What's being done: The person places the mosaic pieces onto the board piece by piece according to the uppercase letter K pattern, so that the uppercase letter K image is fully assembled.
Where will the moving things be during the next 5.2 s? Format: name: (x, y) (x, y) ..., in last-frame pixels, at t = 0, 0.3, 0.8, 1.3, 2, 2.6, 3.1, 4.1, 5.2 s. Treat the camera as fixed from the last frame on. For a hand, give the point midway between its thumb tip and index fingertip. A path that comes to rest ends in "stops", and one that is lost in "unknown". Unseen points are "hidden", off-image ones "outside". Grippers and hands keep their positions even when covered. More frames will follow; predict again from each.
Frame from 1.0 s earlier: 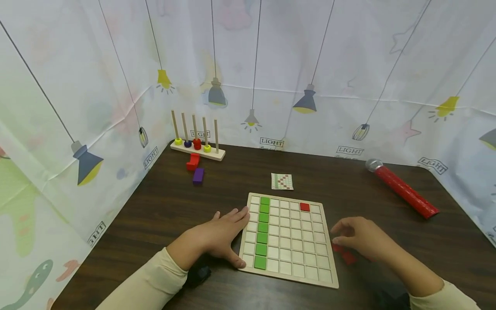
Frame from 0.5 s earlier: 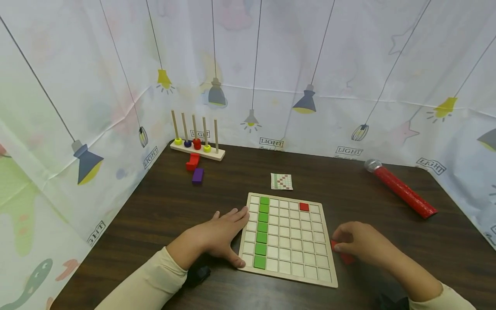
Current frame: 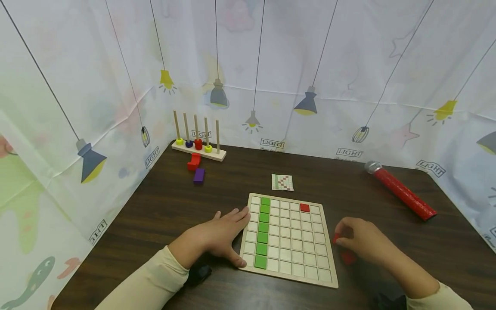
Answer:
red square mosaic tile: (337, 239) (334, 223) (307, 210) (296, 213) stops
red square mosaic tile: hidden hidden hidden hidden hidden hidden hidden (355, 230) (314, 214)
right hand: (341, 236) (339, 219) (315, 205) (304, 208) (303, 209) (316, 212) (343, 219) (361, 228) (323, 212)

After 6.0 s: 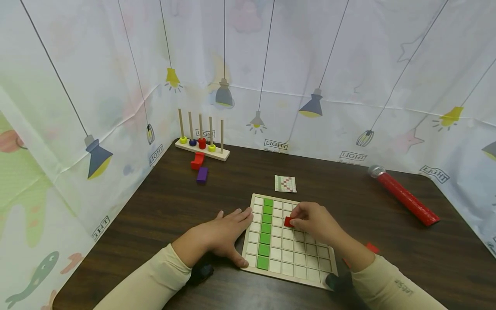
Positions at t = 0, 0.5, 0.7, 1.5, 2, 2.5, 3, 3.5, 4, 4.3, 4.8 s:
red square mosaic tile: (372, 248) (372, 248) (372, 248) (372, 248) (372, 248) (372, 248) (370, 248) (370, 247) (358, 234) (340, 230) (300, 229)
right hand: (299, 219) (296, 219) (298, 219) (334, 227) (362, 231) (372, 241) (373, 244) (373, 243) (362, 230) (345, 226) (307, 224)

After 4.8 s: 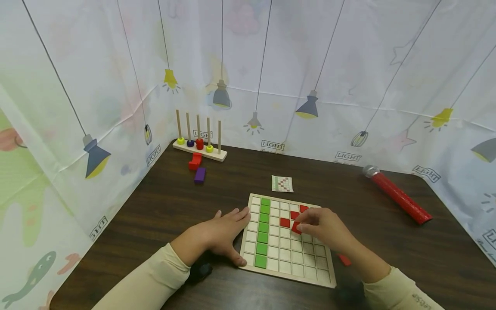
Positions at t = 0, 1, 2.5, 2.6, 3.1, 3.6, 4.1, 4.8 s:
red square mosaic tile: (297, 227) (274, 229) stops
red square mosaic tile: (354, 249) (354, 249) hidden hidden hidden (350, 245) (332, 228) (295, 236)
right hand: (304, 223) (283, 225) (324, 229) (330, 230) (356, 239) (357, 242) (340, 226) (304, 233)

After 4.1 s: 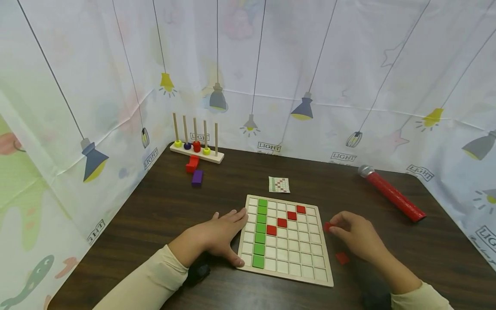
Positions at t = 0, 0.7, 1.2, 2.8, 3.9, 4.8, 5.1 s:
red square mosaic tile: (329, 227) (292, 236) (283, 243) stops
red square mosaic tile: (363, 254) (363, 254) (363, 254) hidden hidden (345, 242) (325, 241)
right hand: (336, 225) (301, 233) (293, 239) (327, 239) (363, 243) (348, 238) (330, 238)

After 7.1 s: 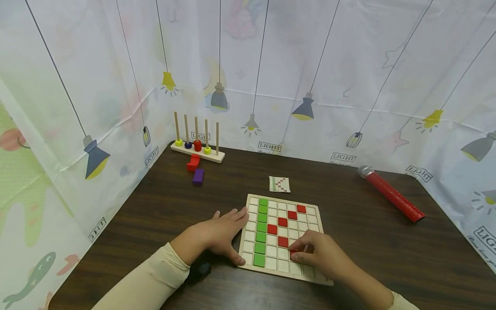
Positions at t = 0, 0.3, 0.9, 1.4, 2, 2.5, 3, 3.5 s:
red square mosaic tile: (342, 257) (342, 257) (342, 257) (342, 257) (340, 255) (337, 249) (319, 256) (310, 269)
right hand: (296, 250) (298, 251) (314, 248) (341, 249) (345, 254) (342, 250) (324, 257) (316, 270)

